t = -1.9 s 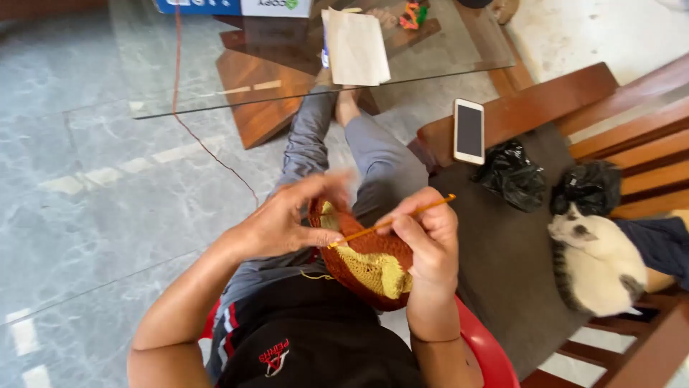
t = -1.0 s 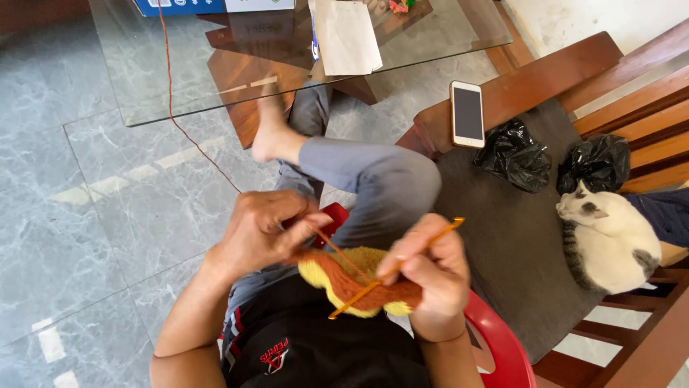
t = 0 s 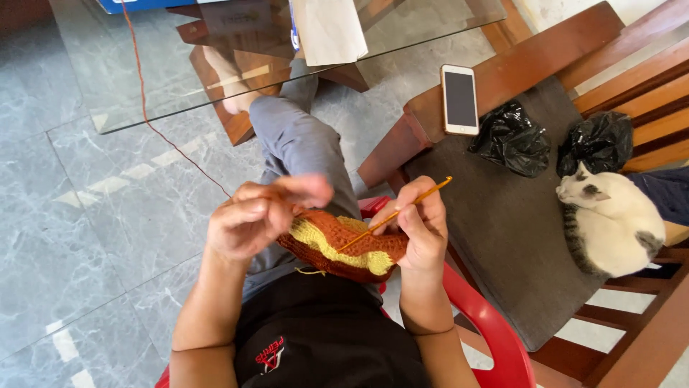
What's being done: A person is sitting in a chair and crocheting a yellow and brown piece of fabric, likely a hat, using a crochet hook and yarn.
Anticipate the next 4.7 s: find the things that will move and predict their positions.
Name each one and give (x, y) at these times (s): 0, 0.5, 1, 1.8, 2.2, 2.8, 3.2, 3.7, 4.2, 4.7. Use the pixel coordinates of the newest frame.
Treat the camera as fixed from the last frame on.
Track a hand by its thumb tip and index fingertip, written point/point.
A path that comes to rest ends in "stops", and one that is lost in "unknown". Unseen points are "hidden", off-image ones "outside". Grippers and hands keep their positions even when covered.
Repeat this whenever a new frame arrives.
yellow and brown crocheted piece: (342, 246) (322, 257) (324, 249) (337, 257) (347, 264) (337, 264) (336, 270) (336, 277) (345, 273) (342, 279)
orange crochet hook: (395, 214) (360, 235) (373, 229) (382, 186) (405, 199) (358, 228) (410, 243) (397, 223) (359, 223) (347, 215)
brown yarn strand: (172, 145) (155, 161) (160, 166) (152, 191) (164, 186) (164, 189) (161, 196) (160, 202) stops
left hand: (269, 206)/(281, 240) (293, 220)/(289, 226) (321, 235)/(300, 185) (340, 225)/(325, 182) (341, 227)/(329, 191) (343, 208)/(318, 165) (346, 223)/(326, 185) (358, 228)/(312, 149) (351, 219)/(281, 155) (353, 231)/(283, 154)
right hand: (411, 206)/(406, 203) (371, 231)/(369, 227) (365, 220)/(354, 223) (408, 176)/(398, 176) (423, 193)/(417, 194) (357, 231)/(354, 237) (421, 256)/(414, 244) (407, 221)/(405, 221) (357, 226)/(358, 233) (363, 241)/(357, 233)

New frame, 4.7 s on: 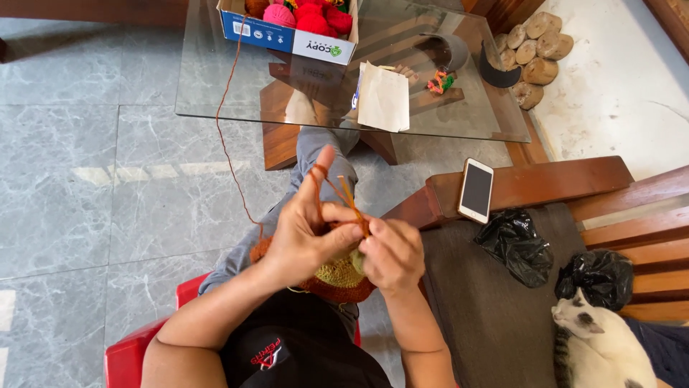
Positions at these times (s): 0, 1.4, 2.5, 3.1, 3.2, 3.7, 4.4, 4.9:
yellow and brown crocheted piece: (337, 274) (329, 264) (346, 260) (344, 261) (340, 263) (340, 261) (325, 269) (331, 270)
orange crochet hook: (361, 221) (406, 247) (405, 213) (389, 230) (386, 228) (410, 220) (352, 227) (387, 228)
left hand: (361, 233)/(327, 154) (337, 230)/(345, 170) (348, 227)/(343, 159) (351, 226)/(343, 167) (357, 227)/(349, 164) (344, 222)/(343, 170) (342, 228)/(339, 171) (360, 232)/(353, 176)
right hand: (366, 247)/(364, 239) (409, 253)/(406, 248) (413, 210)/(415, 214) (380, 224)/(377, 225) (381, 228)/(382, 229) (426, 220)/(424, 219) (361, 249)/(357, 250) (396, 228)/(399, 230)

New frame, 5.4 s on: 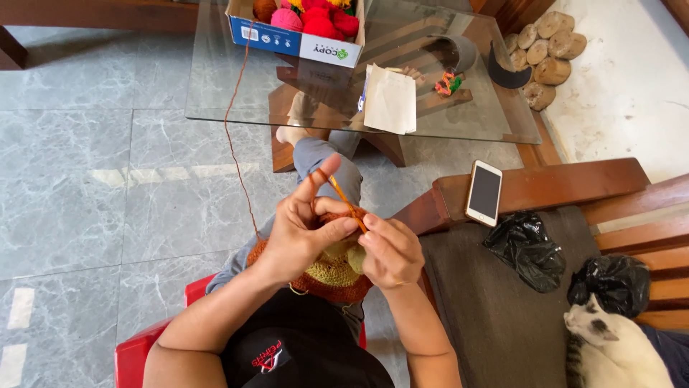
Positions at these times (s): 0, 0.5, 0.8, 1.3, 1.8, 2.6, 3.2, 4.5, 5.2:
yellow and brown crocheted piece: (334, 269) (332, 266) (337, 265) (348, 262) (351, 257) (342, 269) (341, 267) (334, 272) (334, 270)
orange crochet hook: (361, 221) (410, 233) (405, 213) (413, 224) (429, 229) (404, 241) (420, 230) (386, 236) (413, 241)
brown yarn strand: (233, 151) (230, 152) (235, 152) (244, 146) (244, 128) (237, 140) (234, 146) (237, 149) (228, 151)
left hand: (353, 224)/(335, 162) (354, 230)/(355, 191) (351, 235)/(360, 212) (338, 259)/(346, 147) (337, 211)/(340, 231) (370, 238)/(324, 143) (361, 242)/(327, 147) (365, 240)/(345, 165) (363, 238)/(359, 178)
right hand: (366, 232)/(362, 238) (418, 229)/(421, 232) (415, 209)/(416, 209) (423, 220)/(422, 217) (442, 223)/(438, 222) (401, 244)/(420, 245) (427, 232)/(438, 231) (384, 243)/(393, 249) (419, 240)/(428, 242)

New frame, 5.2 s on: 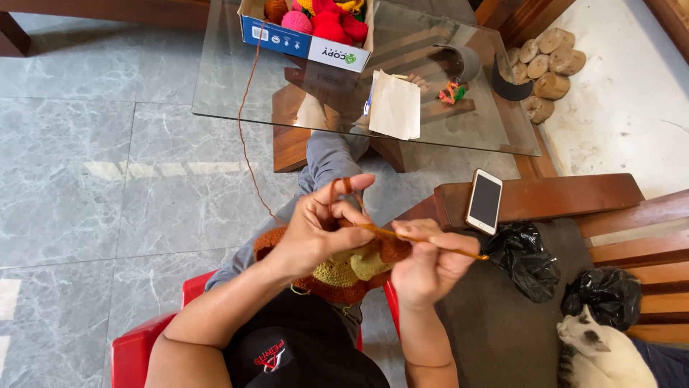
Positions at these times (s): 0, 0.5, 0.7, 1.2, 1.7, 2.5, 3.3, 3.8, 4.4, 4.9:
yellow and brown crocheted piece: (342, 267) (352, 271) (348, 268) (346, 265) (346, 266) (342, 270) (352, 270) (344, 266) (349, 270) (360, 257)
orange crochet hook: (422, 241) (403, 241) (402, 242) (424, 230) (409, 267) (408, 247) (384, 241) (428, 260) (420, 238) (424, 234)
brown yarn strand: (243, 144) (252, 143) (252, 143) (253, 141) (253, 142) (252, 142) (259, 142) (258, 138) (262, 140) (276, 140)
left hand: (372, 236)/(370, 178) (378, 248)/(374, 181) (370, 238)/(363, 176) (358, 228)/(364, 179) (362, 222)/(357, 177) (375, 249)/(373, 190) (379, 243)/(358, 172) (359, 235)/(361, 183) (377, 257)/(386, 217) (355, 280)/(354, 156)
right hand: (428, 240)/(437, 243) (401, 245)/(410, 247) (404, 260)/(415, 262) (445, 229)/(445, 229) (396, 253)/(386, 245) (416, 253)/(429, 252) (375, 245)/(390, 253) (435, 269)/(443, 269) (430, 237)/(436, 234) (436, 230)/(442, 227)

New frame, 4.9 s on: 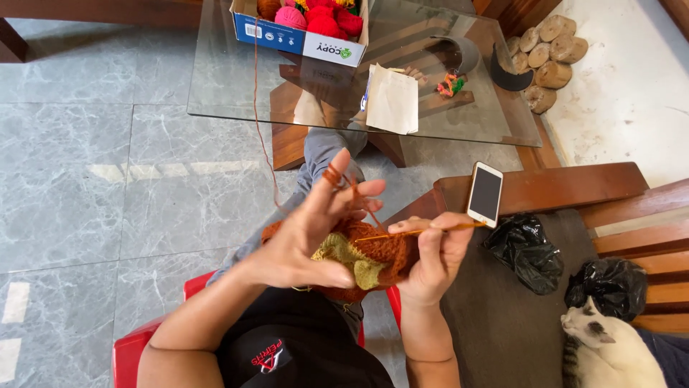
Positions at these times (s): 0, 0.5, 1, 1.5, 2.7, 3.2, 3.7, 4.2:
yellow and brown crocheted piece: (355, 257) (353, 260) (348, 273) (342, 268) (355, 270) (367, 265) (342, 270) (336, 269)
orange crochet hook: (420, 232) (429, 243) (403, 257) (405, 254) (427, 235) (422, 228) (380, 231) (429, 250)
brown yarn strand: (262, 141) (268, 135) (272, 131) (271, 131) (274, 132) (282, 136) (279, 128) (270, 130)
left hand: (346, 282)/(344, 155) (341, 218)/(343, 239) (381, 241)/(370, 178) (368, 244)/(372, 184) (356, 230)/(353, 223) (360, 270)/(358, 154) (375, 239)/(347, 153) (351, 247)/(365, 176)
right hand: (432, 227)/(437, 223) (444, 241)/(447, 241) (400, 268)/(411, 279) (407, 262)/(413, 261) (444, 227)/(446, 227) (436, 226)/(438, 223) (386, 245)/(388, 242) (448, 257)/(449, 253)

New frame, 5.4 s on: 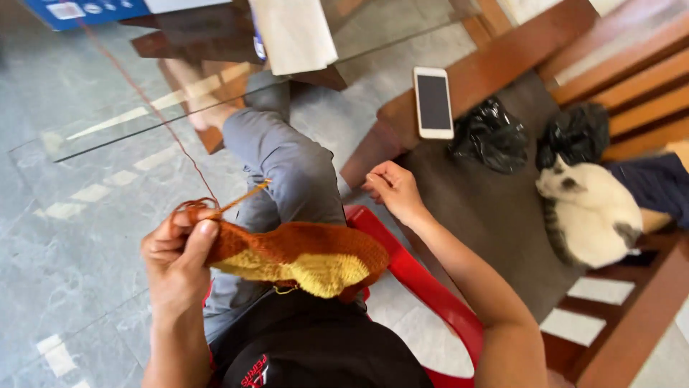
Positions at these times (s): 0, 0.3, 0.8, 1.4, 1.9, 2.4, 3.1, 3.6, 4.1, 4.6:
yellow and brown crocheted piece: (299, 261) (294, 268) (301, 266) (297, 291) (197, 318) (211, 385) (296, 288) (292, 278) stops
orange crochet hook: (231, 204) (218, 201) (249, 192) (207, 239) hidden hidden (343, 214) (339, 223) (355, 187) (358, 185)
brown yarn strand: (162, 119) (158, 111) (149, 91) (166, 123) (161, 150) (140, 160) (86, 184) (84, 183) (91, 177) (100, 176)
left hand: (212, 219)/(212, 211) (200, 221)/(199, 214) (225, 210)/(224, 203) (194, 255)/(193, 247) (24, 355)/(40, 369) unknown
right hand: (369, 178)/(369, 178) (429, 141)/(427, 149) (428, 121)/(441, 120) (438, 121)/(448, 124) (282, 357)/(259, 290) outside (325, 220)/(312, 196) (310, 214)/(305, 204) (365, 187)/(347, 187) (366, 183)/(347, 188)

